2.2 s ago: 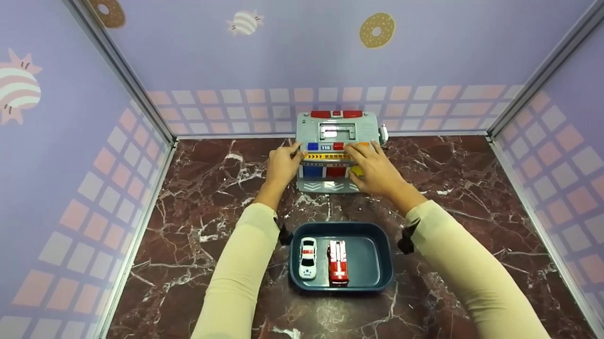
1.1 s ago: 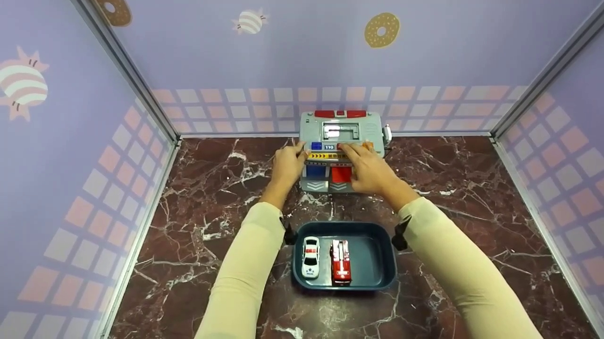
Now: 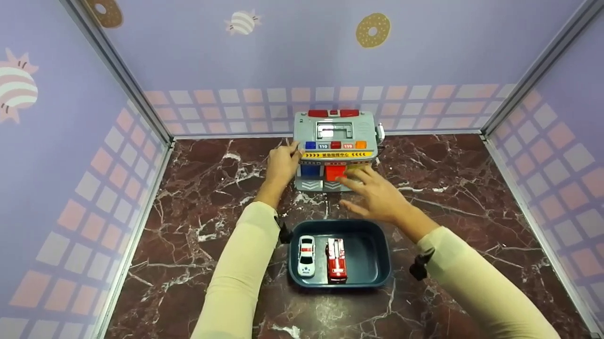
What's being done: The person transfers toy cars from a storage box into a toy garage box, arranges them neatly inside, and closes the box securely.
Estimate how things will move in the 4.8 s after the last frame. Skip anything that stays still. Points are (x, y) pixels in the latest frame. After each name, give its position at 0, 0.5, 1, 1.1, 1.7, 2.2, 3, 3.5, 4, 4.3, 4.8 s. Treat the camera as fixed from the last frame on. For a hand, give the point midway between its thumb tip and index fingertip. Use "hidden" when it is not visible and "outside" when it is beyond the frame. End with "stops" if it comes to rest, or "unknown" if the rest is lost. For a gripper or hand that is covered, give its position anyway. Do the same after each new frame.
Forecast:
red toy fire truck: (336, 260) (336, 260) (336, 260) (335, 262) (336, 261) (338, 259) (343, 242) (349, 225) (355, 209) (356, 202) (358, 197)
right hand: (335, 189) (328, 225) (327, 253) (328, 259) (328, 262) (330, 259) (337, 242) (344, 224) (351, 208) (353, 201) (355, 194)

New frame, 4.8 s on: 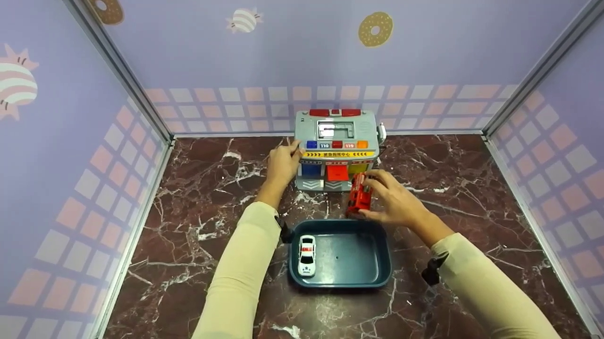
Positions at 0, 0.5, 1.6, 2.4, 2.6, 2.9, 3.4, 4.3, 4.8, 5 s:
red toy fire truck: (359, 197) (352, 197) (339, 198) (337, 199) (337, 199) (336, 199) (335, 196) stops
right hand: (356, 194) (349, 194) (336, 193) (333, 193) (333, 193) (331, 193) (332, 195) (338, 196) stops

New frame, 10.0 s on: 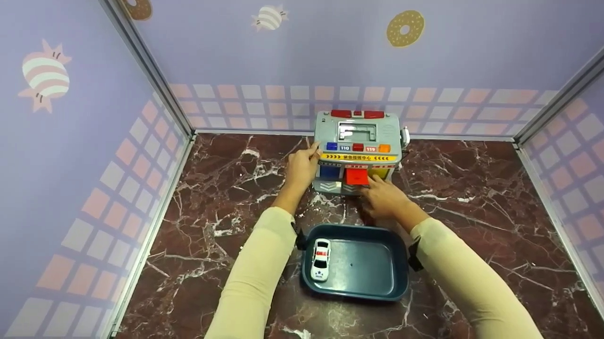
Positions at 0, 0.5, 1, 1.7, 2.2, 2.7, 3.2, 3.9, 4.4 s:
right hand: (358, 195) (359, 190) (359, 191) (357, 196) (363, 196) (358, 178) (351, 166) (348, 164) (348, 162)

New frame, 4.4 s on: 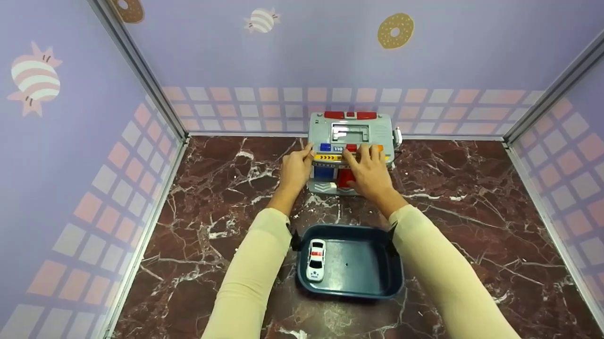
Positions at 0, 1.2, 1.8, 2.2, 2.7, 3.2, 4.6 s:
right hand: (341, 163) (342, 161) (343, 156) (343, 160) (344, 163) (339, 163) (320, 164)

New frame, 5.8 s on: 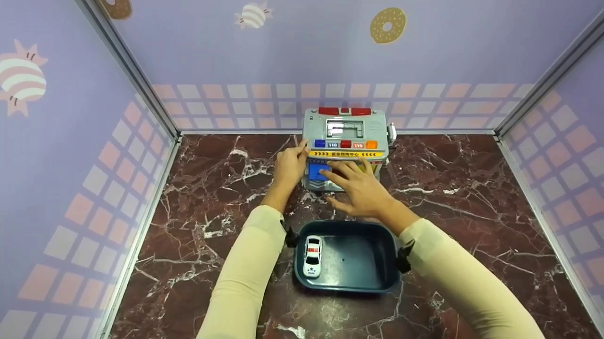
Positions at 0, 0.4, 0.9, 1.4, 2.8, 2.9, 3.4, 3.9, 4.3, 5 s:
white toy police car: (312, 256) (312, 256) (312, 256) (312, 256) (323, 250) (325, 246) (333, 222) (338, 205) (337, 200) (336, 196)
right hand: (320, 182) (322, 204) (320, 235) (308, 257) (316, 251) (318, 247) (328, 223) (333, 205) (333, 199) (331, 195)

